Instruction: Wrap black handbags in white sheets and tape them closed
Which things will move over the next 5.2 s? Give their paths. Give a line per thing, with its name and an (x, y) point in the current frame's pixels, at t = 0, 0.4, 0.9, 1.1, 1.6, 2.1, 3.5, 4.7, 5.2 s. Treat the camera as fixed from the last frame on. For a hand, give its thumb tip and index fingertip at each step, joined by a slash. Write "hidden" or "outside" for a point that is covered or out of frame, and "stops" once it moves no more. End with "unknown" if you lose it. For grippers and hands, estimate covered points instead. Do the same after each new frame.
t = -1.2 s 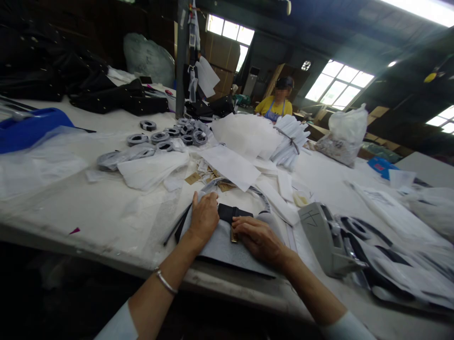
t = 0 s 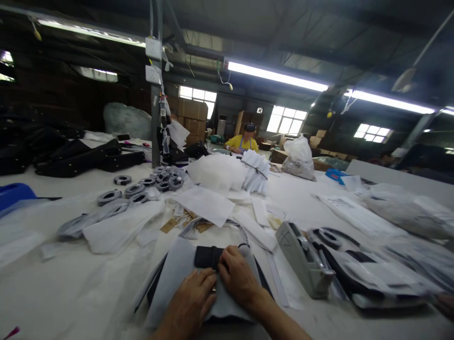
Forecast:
thin white wrapping sheet: (206, 286) (212, 281) (218, 281) (218, 280) (220, 280) (212, 280) (203, 290) (203, 284) (204, 281)
left hand: (209, 288)/(219, 276) (208, 290)/(217, 276) (210, 292)/(216, 279) (208, 291)/(217, 276) (209, 292)/(218, 278) (209, 291)/(219, 274) (212, 293)/(210, 277) (206, 305)/(218, 297) (202, 312)/(215, 298)
right hand: (224, 264)/(220, 267) (235, 253)/(227, 250) (235, 253)/(233, 256) (233, 253)/(233, 256) (235, 249)/(234, 249) (224, 267)/(221, 272) (216, 291)/(205, 284) (215, 283)/(213, 289) (214, 279)/(215, 285)

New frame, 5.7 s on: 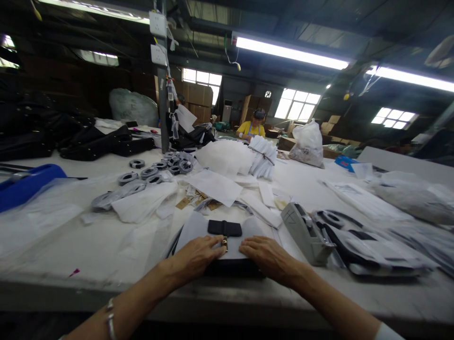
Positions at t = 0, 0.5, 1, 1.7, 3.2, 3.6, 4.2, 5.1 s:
left hand: (212, 253)/(230, 250) (218, 275)/(233, 250) (225, 262)/(230, 250) (219, 260)/(229, 249) (224, 258)/(228, 249) (225, 260)/(228, 248) (222, 257)/(227, 247) (214, 260)/(229, 249)
right hand: (249, 253)/(239, 253) (252, 264)/(238, 250) (257, 268)/(244, 247) (259, 268)/(244, 245) (266, 267)/(255, 244) (286, 243)/(277, 229) (234, 257)/(231, 249) (234, 222)/(235, 224)

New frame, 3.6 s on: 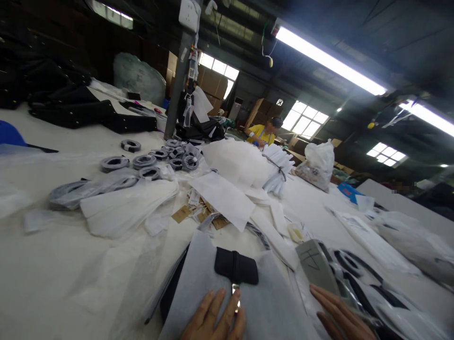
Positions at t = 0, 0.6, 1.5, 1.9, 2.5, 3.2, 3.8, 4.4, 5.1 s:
black handbag with gold clasp: (234, 282) (237, 285) (234, 286) (233, 289) (234, 289) (237, 291) (239, 293) (235, 288) (237, 299)
thin white wrapping sheet: (233, 297) (233, 299) (234, 302) (233, 306) (232, 309) (232, 307) (238, 309) (231, 301) (233, 315)
left hand: (239, 338)/(243, 311) (238, 336)/(243, 312) (222, 335)/(244, 313) (226, 339)/(246, 316) outside/(246, 317) outside/(249, 317) (226, 335)/(249, 316) outside/(249, 308) outside
right hand: (322, 315)/(311, 290) outside/(253, 325) (250, 263)/(247, 261) (258, 255)/(257, 268) (228, 229)/(226, 216) (272, 329)/(255, 289) outside/(257, 314) (261, 335)/(246, 304) (266, 335)/(238, 311)

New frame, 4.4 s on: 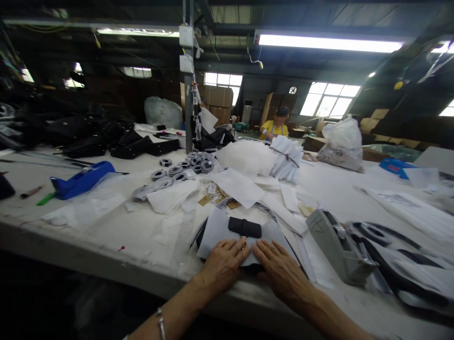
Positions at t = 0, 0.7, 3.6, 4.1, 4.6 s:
rolled white padding tube: hidden hidden hidden (290, 173) (317, 180)
left hand: (244, 269)/(251, 247) (240, 264)/(242, 261) unknown

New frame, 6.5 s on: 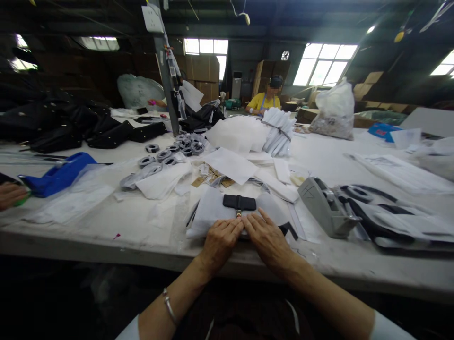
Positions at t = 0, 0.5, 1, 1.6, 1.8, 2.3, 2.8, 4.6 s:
black handbag with gold clasp: (239, 213) (238, 213) (239, 213) (239, 214) (239, 212) (243, 208) (239, 207) (226, 211)
thin white wrapping sheet: (237, 219) (237, 220) (239, 221) (238, 220) (239, 218) (242, 209) (238, 206) (224, 218)
rolled white padding tube: (234, 233) (234, 232) (237, 234) (237, 232) (239, 230) (238, 217) (235, 218) hidden
left hand: (239, 232)/(245, 223) (225, 231)/(231, 220) (223, 230)/(234, 222) (234, 230)/(237, 220) (233, 228)/(237, 217) (240, 217)/(248, 207) (242, 221)/(249, 210) (217, 234)/(229, 227)
right hand: (251, 230)/(241, 219) (260, 230)/(242, 221) (260, 234)/(244, 224) (252, 241)/(244, 221) (246, 246)/(243, 220) (255, 229)/(251, 209) (256, 219)/(247, 212) (275, 186)/(276, 181)

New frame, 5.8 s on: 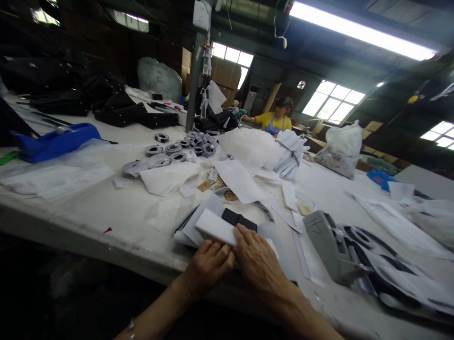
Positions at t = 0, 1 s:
right hand: (243, 248)/(234, 230) (236, 256)/(231, 237)

